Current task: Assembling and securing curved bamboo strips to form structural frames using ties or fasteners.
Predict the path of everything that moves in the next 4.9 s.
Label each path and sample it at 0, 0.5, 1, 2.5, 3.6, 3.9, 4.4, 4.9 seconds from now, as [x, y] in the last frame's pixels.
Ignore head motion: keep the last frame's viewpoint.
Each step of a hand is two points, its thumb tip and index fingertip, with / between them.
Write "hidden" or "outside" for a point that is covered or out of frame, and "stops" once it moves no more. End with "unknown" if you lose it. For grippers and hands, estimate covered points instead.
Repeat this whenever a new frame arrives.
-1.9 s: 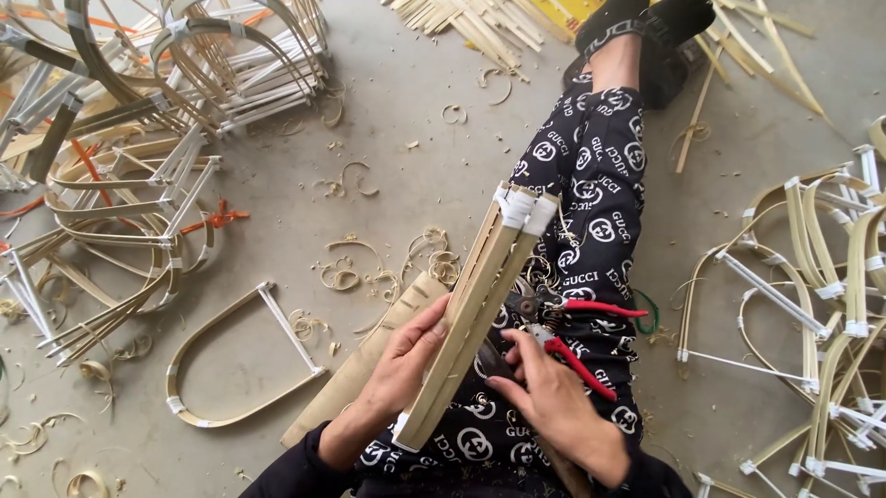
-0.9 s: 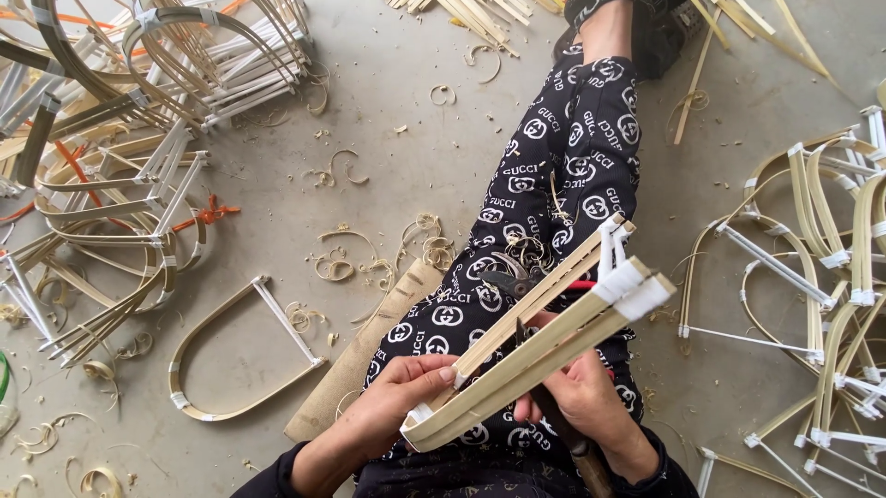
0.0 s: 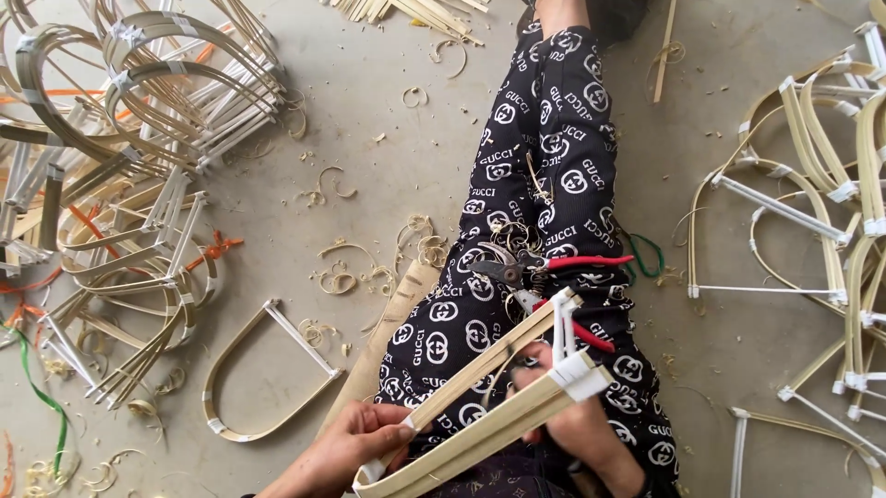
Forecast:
U-shaped bamboo frame with white crossbar: [491, 404] [553, 381] [482, 365] [542, 404] [487, 407] [527, 417] [542, 440] [520, 424]
knife with wooden handle: [547, 422] [526, 442] [560, 452] [519, 447] [570, 441] [577, 435] [514, 464] [501, 459]
left hand: [416, 426]/[428, 436] [468, 382]/[487, 380] [433, 398]/[450, 391] [454, 395]/[470, 391] [423, 426]/[436, 425] [460, 394]/[478, 396] [439, 428]/[452, 425] [447, 414]/[462, 416]
right hand: [518, 379]/[509, 353] [487, 400]/[476, 367] [511, 378]/[498, 361] [493, 403]/[482, 378] [539, 368]/[531, 352] [544, 371]/[540, 341] [494, 425]/[478, 399] [484, 419]/[476, 395]

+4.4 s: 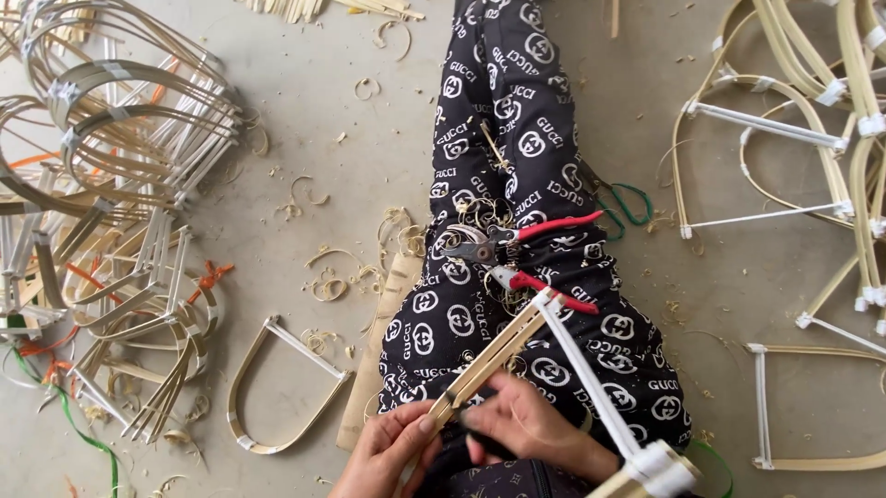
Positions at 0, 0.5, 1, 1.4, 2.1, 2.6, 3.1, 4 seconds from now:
U-shaped bamboo frame with white crossbar: [533, 415] [508, 403] [469, 422] [473, 430] [452, 437] [456, 423] [452, 388] [349, 319]
knife with wooden handle: [501, 445] [492, 441] [539, 437] [518, 434] [521, 448] [544, 437] [510, 385] [512, 390]
left hand: [428, 420]/[443, 414] [432, 406]/[451, 405] [397, 450]/[418, 445] [431, 413]/[450, 410] [407, 454]/[426, 452] [413, 420]/[430, 420] [400, 378]/[423, 377] [301, 327]/[317, 298]
right hand: [473, 412]/[458, 387] [467, 405]/[461, 381] [493, 384]/[481, 354] [481, 403]/[469, 347] [478, 424]/[458, 405] [482, 398]/[481, 355] [464, 356]/[463, 314] [461, 348]/[451, 293]

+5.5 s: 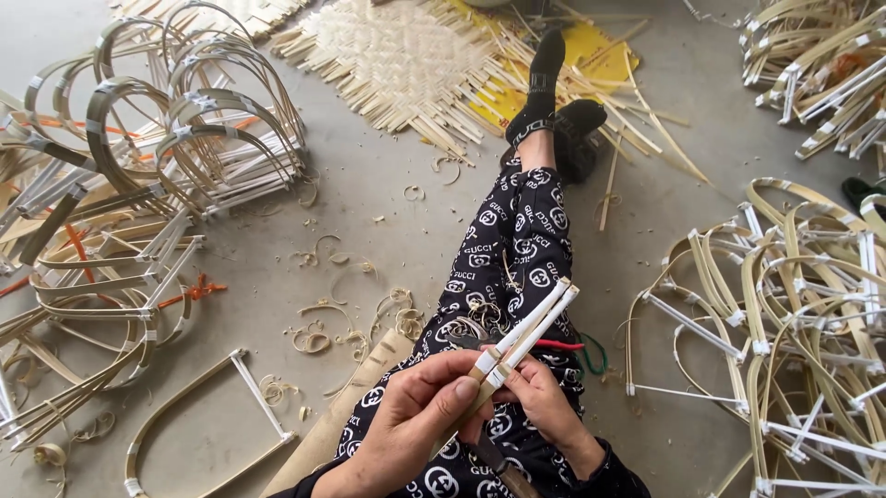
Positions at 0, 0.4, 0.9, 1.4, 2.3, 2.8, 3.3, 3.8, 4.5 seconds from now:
U-shaped bamboo frame with white crossbar: [496, 367] [477, 404] [464, 433] [466, 446] [480, 463] [434, 345] hidden hidden hidden
U-shaped bamboo frame with white crossbar: [205, 432] [205, 432] [205, 432] [205, 432] [205, 432] [205, 432] [205, 432] [229, 416] [507, 341]
red-handled pruning shears: [515, 346] [515, 346] [511, 365] [527, 402] [522, 419] [523, 361] stops
left hand: [468, 382]/[495, 362] [478, 334]/[504, 314] [465, 369]/[489, 351] [469, 392]/[490, 382] [483, 418]/[506, 408] [372, 304]/[376, 277] [295, 374]/[280, 351] [285, 397]/[290, 379] [443, 372]/[442, 305]
right hand: [502, 365]/[483, 350] [482, 389]/[465, 373] [506, 399]/[511, 322] [534, 429]/[532, 382] [521, 413]/[527, 395] [522, 403]/[503, 369] [817, 412]/[802, 392] [577, 356]/[566, 341] [504, 342]/[494, 325]

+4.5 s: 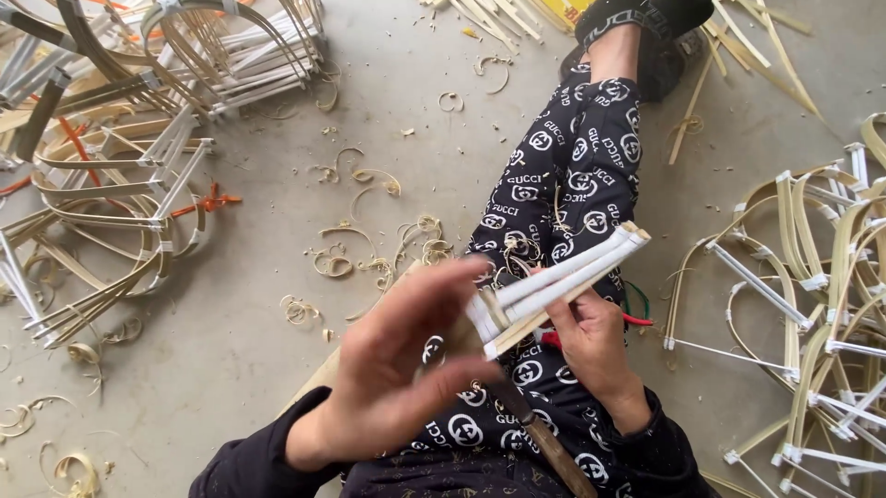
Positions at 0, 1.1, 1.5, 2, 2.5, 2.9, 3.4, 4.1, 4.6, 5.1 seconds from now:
U-shaped bamboo frame with white crossbar: [547, 297] [602, 354] [503, 332] [544, 359] [566, 282] [591, 319] [607, 348] [605, 331] [458, 345] [452, 396]
left hand: [479, 357]/[484, 272] [511, 325]/[538, 303] [518, 364]/[542, 333] [503, 366]/[533, 338] [459, 314]/[462, 267] [505, 414]/[515, 346] [509, 445]/[526, 384] [494, 400]/[506, 344] [430, 244]/[442, 204] [475, 328]/[493, 321]
right hand: [543, 299]/[534, 278] [652, 444]/[609, 429] [727, 391]/[647, 370] [670, 349]/[617, 348] [705, 338]/[642, 311] [639, 318]/[622, 296] [627, 323]/[618, 293] [642, 325]/[624, 303] [529, 377]/[549, 315] [576, 354]/[584, 293]

